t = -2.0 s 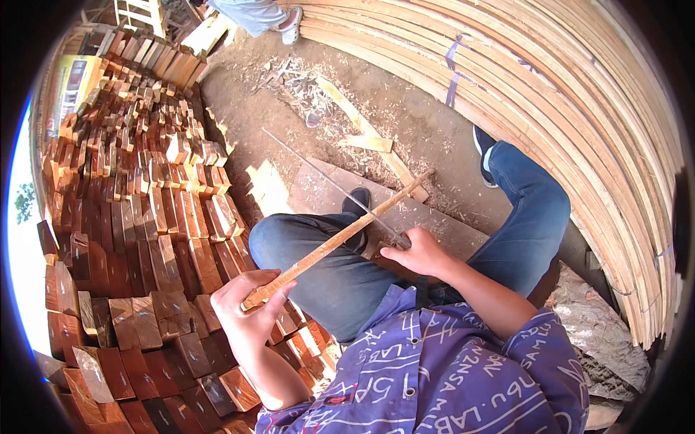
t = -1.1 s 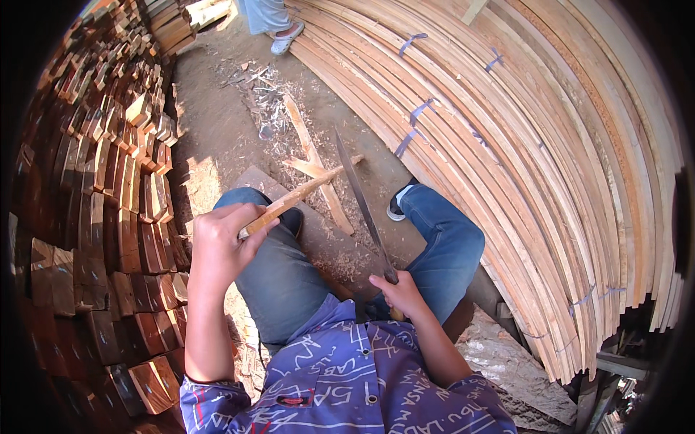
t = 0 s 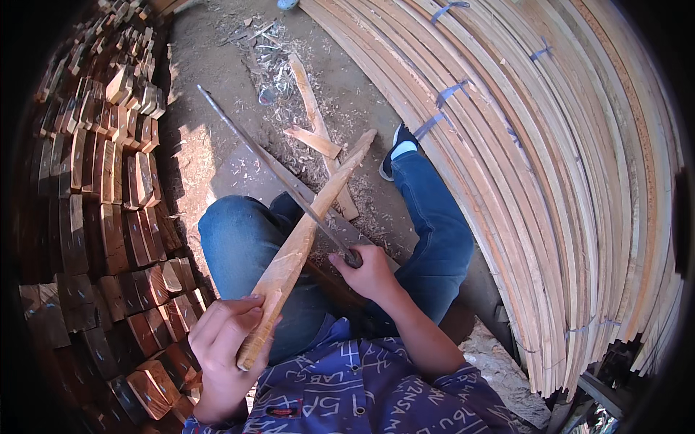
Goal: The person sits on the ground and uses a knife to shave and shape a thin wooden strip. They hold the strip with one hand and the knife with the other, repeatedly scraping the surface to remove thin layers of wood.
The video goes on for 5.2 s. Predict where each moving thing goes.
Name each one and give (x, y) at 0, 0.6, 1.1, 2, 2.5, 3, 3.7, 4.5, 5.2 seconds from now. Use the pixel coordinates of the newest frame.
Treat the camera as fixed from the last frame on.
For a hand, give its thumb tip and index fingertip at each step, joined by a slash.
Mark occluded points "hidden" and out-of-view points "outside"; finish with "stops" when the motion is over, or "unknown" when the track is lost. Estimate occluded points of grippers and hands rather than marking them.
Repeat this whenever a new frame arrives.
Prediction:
carved wooden strip: (307, 228) (304, 224) (305, 234) (306, 230) (306, 228) (301, 257) (308, 242) (340, 235) (333, 238)
long knife with wooden handle: (291, 191) (277, 198) (257, 219) (269, 211) (297, 183) (319, 178) (286, 200) (326, 174) (357, 174)
left hand: (274, 321)/(255, 319) (265, 322)/(245, 323) (269, 321)/(248, 322) (253, 314)/(234, 322) (244, 306)/(228, 314) (271, 303)/(259, 308) (270, 309)/(258, 313) (296, 317)/(282, 319) (297, 319)/(286, 320)
right hand: (333, 257)/(344, 258) (344, 249)/(349, 248) (339, 267)/(344, 267) (342, 260)/(345, 255) (349, 241)/(352, 237) (357, 239)/(362, 237) (347, 253)/(354, 250) (364, 229)/(370, 234) (380, 227)/(385, 230)

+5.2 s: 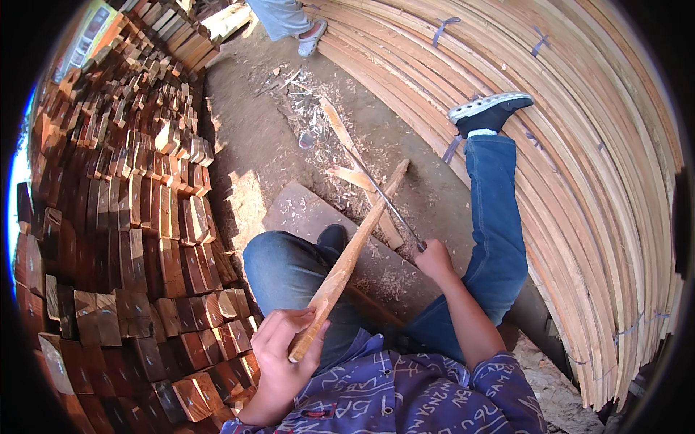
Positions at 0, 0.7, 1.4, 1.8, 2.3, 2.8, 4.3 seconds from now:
carved wooden strip: (351, 255) (351, 253) (333, 249) (337, 255) (336, 250) (342, 249) (335, 237)
long knife with wooden handle: (389, 203) (385, 209) (331, 213) (371, 198) (324, 215) (377, 192) (376, 193)
left hand: (323, 324)/(311, 323) (320, 325)/(308, 323) (286, 311)/(274, 314) (296, 316)/(286, 318) (295, 309)/(284, 311) (303, 312)/(292, 311) (269, 306)/(262, 303)
right hand: (415, 250)/(421, 252) (409, 264)/(417, 267) (375, 264)/(382, 266) (402, 251)/(407, 249) (375, 263)/(384, 261) (398, 240)/(406, 243) (407, 237)/(412, 235)

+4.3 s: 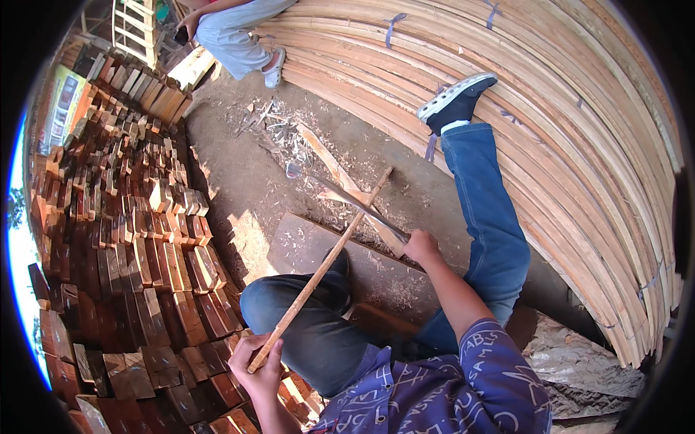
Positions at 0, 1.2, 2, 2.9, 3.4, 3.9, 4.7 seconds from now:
carved wooden strip: (325, 267) (323, 276) (337, 283) (321, 281) (324, 279) (323, 281) (315, 270)
long knife with wooden handle: (366, 209) (323, 253) (339, 235) (317, 264) (369, 227) (360, 218) (310, 249)
left hand: (278, 342)/(270, 341) (280, 343)/(278, 336) (308, 354)/(301, 350) (285, 344)/(278, 345) (291, 346)/(284, 348) (294, 350)/(283, 351) (257, 340)/(254, 340)
right hand: (405, 245)/(410, 242) (379, 287)/(386, 286) (386, 272)/(394, 271) (383, 293)/(387, 289) (402, 274)/(410, 274) (395, 254)/(400, 252) (367, 273)/(372, 271)

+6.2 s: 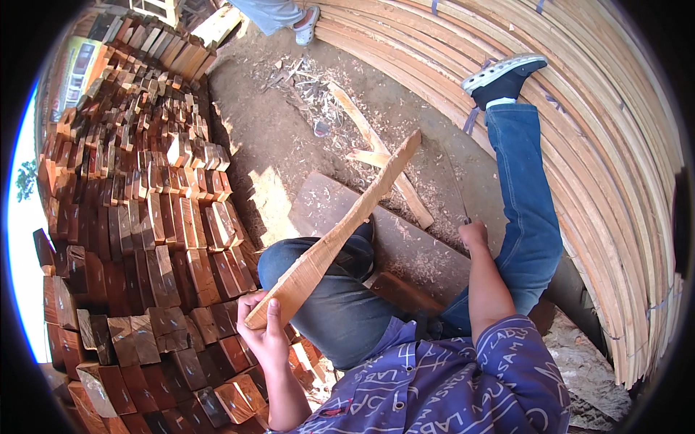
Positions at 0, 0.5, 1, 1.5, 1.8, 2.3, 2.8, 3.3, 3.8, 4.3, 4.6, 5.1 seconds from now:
carved wooden strip: (343, 230) (358, 245) (366, 260) (348, 257) (356, 255) (358, 252) (361, 244) (353, 252) (345, 248) (360, 255) (353, 253) (348, 243)
long knife with wooden handle: (459, 195) (440, 192) (367, 221) (368, 215) (360, 218) (421, 198) (313, 259) (296, 263) (330, 250) (436, 197) (379, 187) (321, 244)
left hand: (275, 299)/(271, 301) (315, 318)/(312, 306) (317, 347)/(329, 333) (305, 345)/(308, 332) (312, 347)/(315, 338) (310, 343)/(317, 339) (312, 341)/(322, 339) (299, 335)/(307, 332) (287, 334)/(292, 326) (307, 343)/(313, 342) (300, 337)/(307, 332) (287, 332)/(288, 323)
right hand: (460, 227)/(462, 232) (438, 224)/(447, 230) (398, 287)/(407, 282) (414, 255)/(418, 253) (410, 265)/(416, 263) (447, 245)/(451, 244) (393, 293)/(402, 292) (377, 304)/(384, 302) (391, 292)/(396, 289) (445, 242)/(451, 243) (412, 260)/(425, 263) (392, 278)/(395, 274)

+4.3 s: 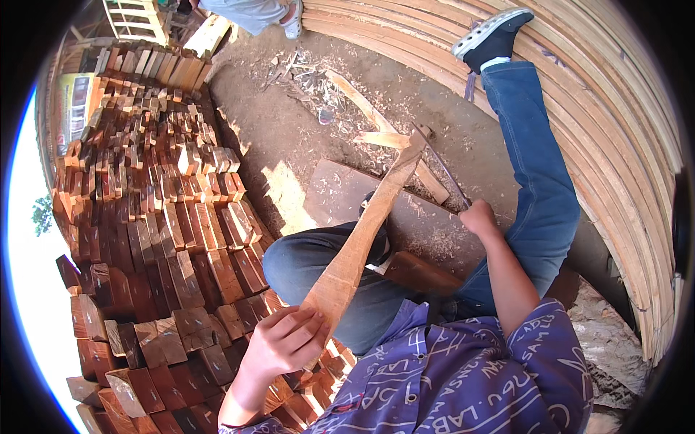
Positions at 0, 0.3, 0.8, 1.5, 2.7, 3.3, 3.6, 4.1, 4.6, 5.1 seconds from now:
carved wooden strip: (362, 237) (353, 236) (348, 226) (341, 234) (361, 235) (336, 241) (330, 248) (312, 250) (336, 247) (341, 241)
long knife with wooden handle: (445, 169) (381, 166) (329, 230) (308, 262) (338, 239) (364, 203) (379, 187) (356, 196) (375, 195) (416, 167)
left hand: (315, 329)/(320, 328) (307, 323)/(312, 318) (296, 320)/(295, 310) (291, 318)/(289, 308) (310, 329)/(312, 323) (292, 312)/(289, 304) (295, 307)/(289, 301) (294, 286)/(284, 280) (322, 306)/(313, 297) (319, 318)/(313, 307)
right hand: (460, 215)/(466, 216) (422, 237)/(437, 239) (404, 257)/(408, 252) (397, 277)/(402, 274) (412, 252)/(416, 247) (418, 237)/(424, 229) (422, 232)/(430, 227) (429, 244)/(435, 232) (441, 250)/(450, 244) (457, 220)/(468, 223)

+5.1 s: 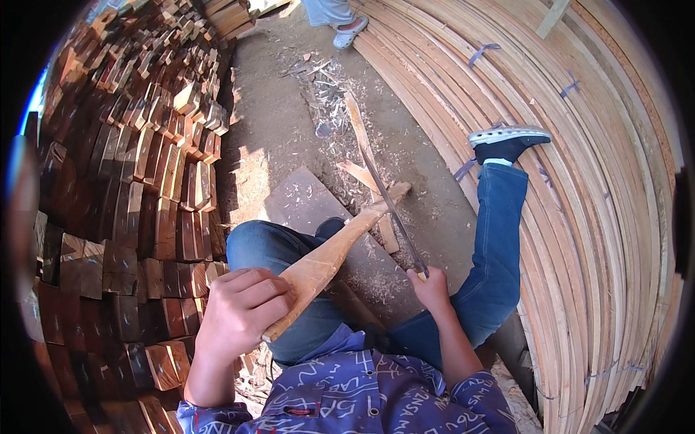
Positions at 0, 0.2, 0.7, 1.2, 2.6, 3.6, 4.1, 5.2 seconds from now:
carved wooden strip: (337, 247) (333, 245) (309, 244) (318, 251) (290, 259) (298, 236) (307, 233) (304, 242)
long knife with wooden handle: (393, 214) (358, 216) (323, 234) (372, 221) (376, 219) (400, 236) (417, 215) (406, 217)
left hand: (286, 311)/(285, 298) (278, 310)/(275, 296) (257, 298)/(248, 283) (269, 308)/(267, 294) (267, 274)/(253, 269) (278, 247)/(264, 239) (279, 251)/(265, 243) (284, 257)/(270, 253)
right hand: (409, 272)/(416, 278) (393, 283)/(401, 283) (370, 284)/(377, 280) (398, 272)/(404, 274) (387, 272)/(393, 281) (400, 282)/(395, 270) (406, 289)/(402, 269) (399, 294)/(397, 269)

